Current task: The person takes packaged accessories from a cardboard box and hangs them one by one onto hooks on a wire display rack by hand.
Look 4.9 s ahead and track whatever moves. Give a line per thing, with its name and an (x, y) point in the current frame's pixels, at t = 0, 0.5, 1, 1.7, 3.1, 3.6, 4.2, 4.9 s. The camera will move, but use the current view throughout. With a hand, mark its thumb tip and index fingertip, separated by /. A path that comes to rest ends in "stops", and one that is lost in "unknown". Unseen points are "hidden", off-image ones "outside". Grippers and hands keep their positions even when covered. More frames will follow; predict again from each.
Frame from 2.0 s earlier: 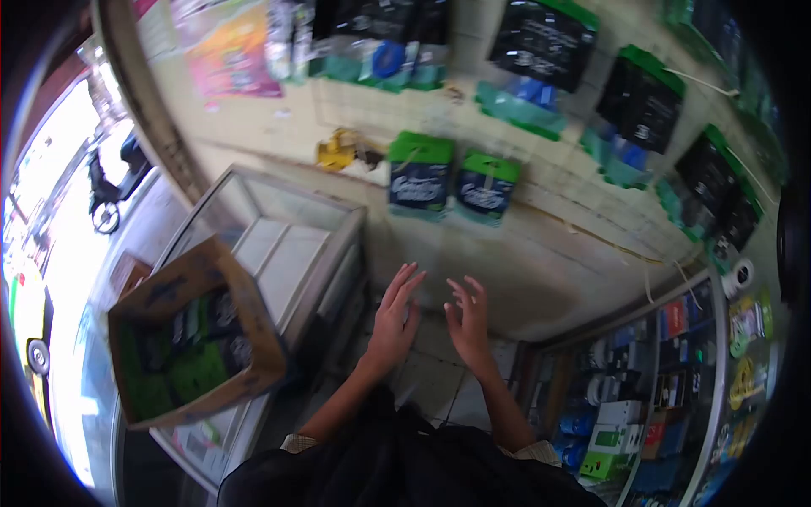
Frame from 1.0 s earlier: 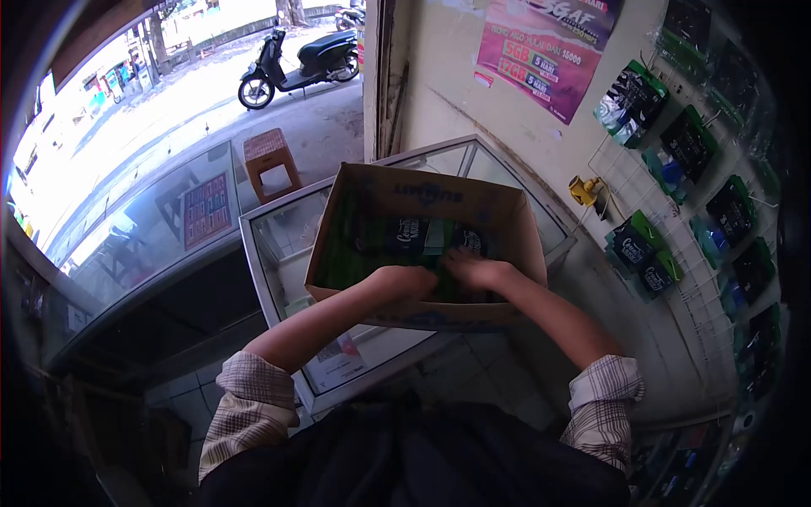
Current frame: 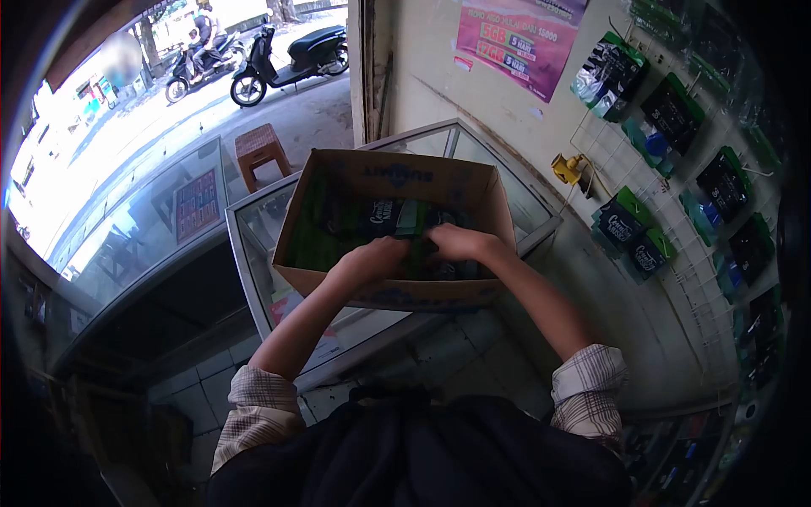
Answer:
green and navy Country Music packet: (433, 256) (438, 243) (612, 272) (642, 274) (646, 254) stops
green and navy Country Music packet: hidden hidden hidden hidden hidden (420, 254) (458, 208) (643, 281)
left hand: (402, 273)/(406, 256) (439, 219)/(443, 205) (606, 249)/(613, 203) (630, 285)/(647, 245) (514, 264)/(528, 252) (407, 271)/(408, 254) (454, 196)/(443, 168) (631, 266)/(640, 238)
right hand: (433, 265)/(426, 243) (440, 241)/(441, 220) (631, 268)/(643, 257) (663, 272)/(671, 273) (562, 257)/(562, 240) (432, 269)/(417, 242) (472, 205)/(478, 197) (659, 286)/(659, 289)

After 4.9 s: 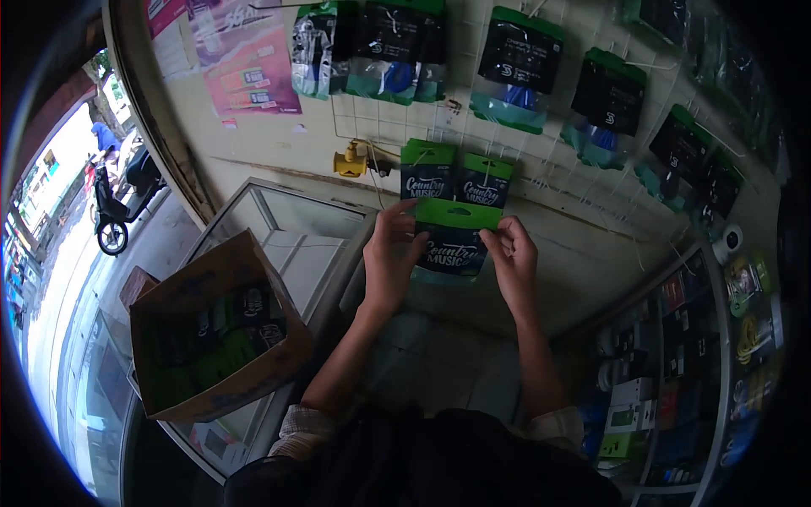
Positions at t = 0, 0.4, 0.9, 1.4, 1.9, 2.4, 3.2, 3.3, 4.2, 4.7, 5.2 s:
green and navy Country Music packet: (454, 241) (478, 212) (485, 186) (485, 186) (485, 186) (485, 186) (485, 186) (485, 186) (485, 186) hidden hidden
green and navy Country Music packet: hidden hidden hidden (259, 338) (259, 338) (241, 339) (340, 254) (396, 255) (475, 224) (482, 198) (481, 192)
left hand: (424, 237)/(411, 201) (451, 207)/(452, 186) (472, 202)/(474, 174) (449, 249)/(453, 221) (214, 320)/(208, 298) (236, 359)/(231, 357) (313, 259)/(298, 248) (369, 248)/(356, 243) (461, 242)/(452, 215) (471, 224)/(469, 190) (467, 233)/(467, 201)
right hand: (483, 231)/(487, 232) (501, 207)/(506, 209) (505, 186)/(511, 180) (459, 260)/(462, 248) (247, 316)/(227, 301) (241, 329)/(233, 332) (365, 233)/(371, 212) (428, 246)/(444, 214) (494, 230)/(502, 221) (491, 216)/(495, 190) (484, 241)/(489, 214)

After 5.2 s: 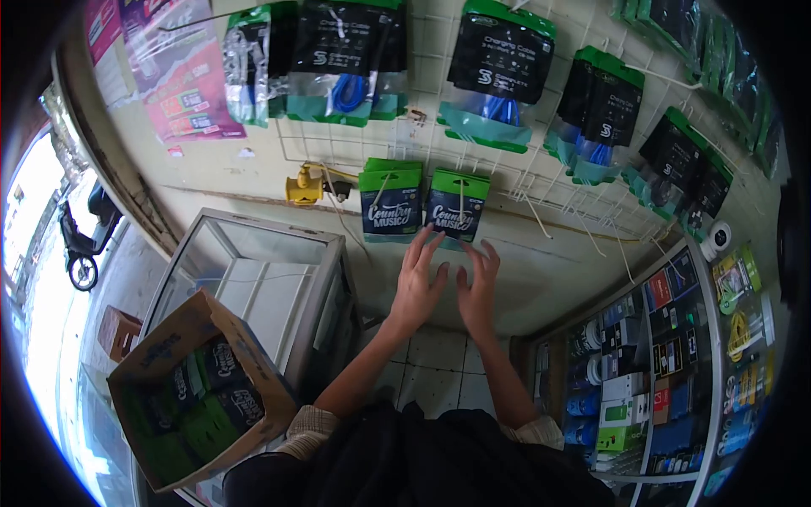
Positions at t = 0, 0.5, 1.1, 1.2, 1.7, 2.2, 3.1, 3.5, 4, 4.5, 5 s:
green and navy Country Music packet: hidden hidden (230, 409) (226, 410) (185, 411) (443, 333) (456, 216) stops
left hand: (442, 267)/(440, 232) (223, 392)/(215, 367) (226, 420)/(209, 400) (223, 420)/(206, 399) (184, 422)/(162, 402) (418, 323)/(380, 300) (444, 248)/(438, 207) (442, 280)/(433, 235) (263, 443)/(236, 417) (188, 433)/(174, 410) (206, 379)/(198, 366)
right hand: (462, 270)/(466, 243) (260, 357)/(243, 350) (227, 403)/(213, 402) (224, 402)/(212, 399) (198, 401)/(185, 399) (469, 337)/(492, 305) (467, 235)/(474, 205) (472, 266)/(485, 235) (310, 368)/(294, 362) (223, 398)/(197, 375) (221, 368)/(217, 362)

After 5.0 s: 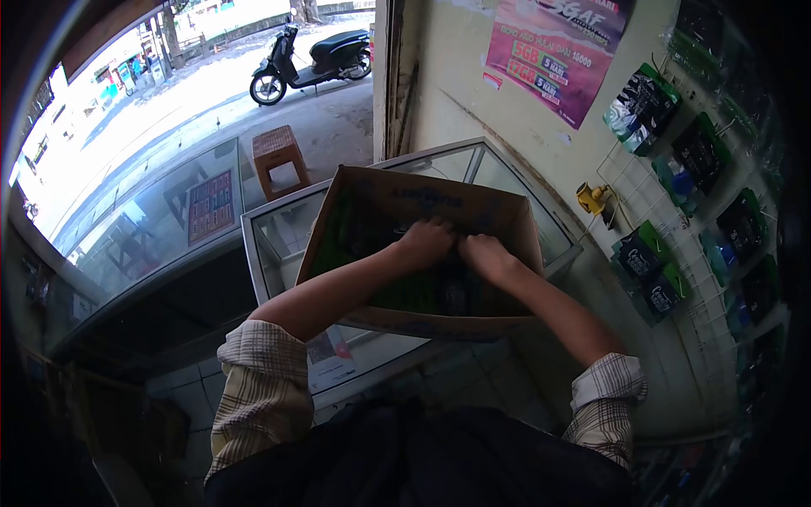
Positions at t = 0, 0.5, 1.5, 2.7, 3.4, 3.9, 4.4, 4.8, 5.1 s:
green and navy Country Music packet: (456, 246) (589, 274) (680, 372) (680, 319) stops
green and navy Country Music packet: (407, 237) (407, 237) (407, 237) (407, 237) (407, 237) (458, 251) (476, 230) (631, 302) (658, 351)
left hand: (442, 253)/(445, 237) (580, 252)/(575, 234) (668, 374)/(683, 359) (659, 353)/(676, 331) (533, 271)/(548, 246) (447, 256)/(448, 249) (474, 207)/(477, 197) (608, 274)/(607, 259) (655, 328)/(654, 322)
right hand: (468, 256)/(465, 249) (620, 275)/(628, 253) (683, 380)/(701, 378) (659, 352)/(678, 347) (523, 260)/(527, 236) (464, 261)/(467, 255) (499, 223)/(499, 220) (635, 311)/(655, 288) (626, 380)/(651, 357)

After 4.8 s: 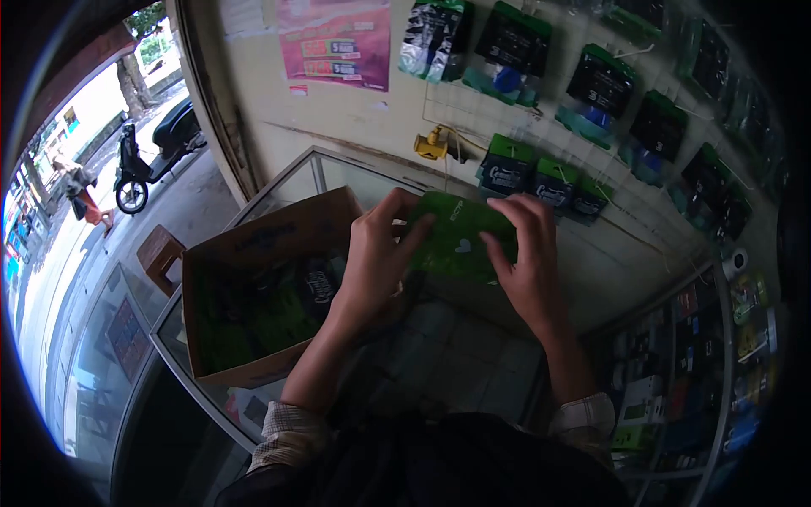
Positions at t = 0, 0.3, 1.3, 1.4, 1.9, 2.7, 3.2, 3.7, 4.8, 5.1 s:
green and navy Country Music packet: (461, 238) (554, 255) (599, 223) (596, 217) (585, 204) (586, 201) (586, 201) (586, 201) (586, 201) hidden
green and navy Country Music packet: hidden hidden hidden hidden hidden (354, 300) (310, 285) (325, 254) (595, 229) (589, 212)
left hand: (430, 221)/(423, 206) (542, 234)/(538, 227) (587, 239)/(589, 209) (583, 237)/(589, 207) (583, 237)/(585, 213) (357, 292)/(349, 273) (319, 315)/(307, 303) (299, 269)/(280, 258) (584, 233)/(588, 207) (580, 230)/(587, 201)
right hand: (485, 239)/(489, 205) (546, 295)/(555, 262) (607, 234)/(619, 220) (603, 228)/(613, 214) (589, 238)/(600, 215) (393, 268)/(376, 250) (329, 301)/(305, 259) (323, 256)/(320, 229) (603, 228)/(601, 227) (595, 214)/(593, 216)

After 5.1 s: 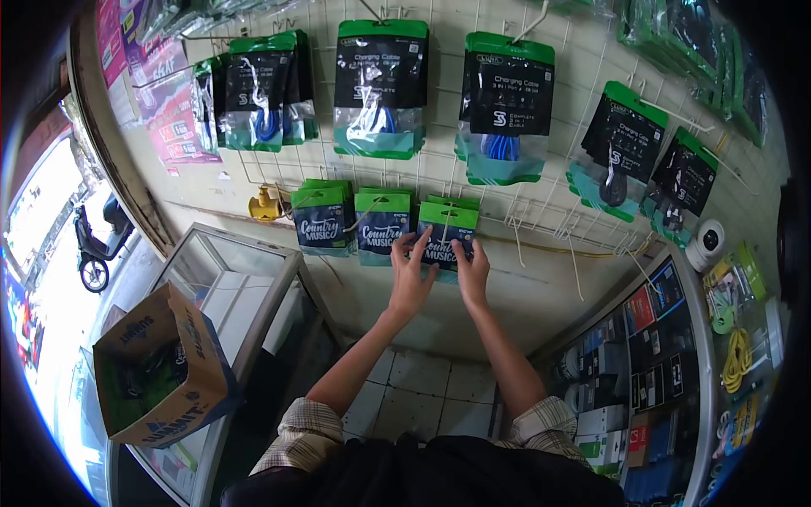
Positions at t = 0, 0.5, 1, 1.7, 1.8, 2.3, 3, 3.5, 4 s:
green and navy Country Music packet: hidden hidden hidden (151, 360) (145, 359) (95, 350) (466, 341) (436, 277) (447, 234)
left hand: (434, 267)/(429, 229) (400, 320)/(394, 283) (153, 444)/(134, 426) (157, 357)/(158, 357) (153, 357)/(154, 359) (132, 369)/(117, 343) (420, 351)/(445, 333) (393, 302)/(414, 277) (432, 278)/(425, 245)
right hand: (454, 240)/(459, 241) (444, 308)/(454, 295) (188, 400)/(176, 391) (168, 346)/(172, 344) (164, 348)/(169, 346) (137, 388)/(130, 356) (487, 349)/(490, 321) (454, 291)/(459, 266) (457, 261)/(464, 233)

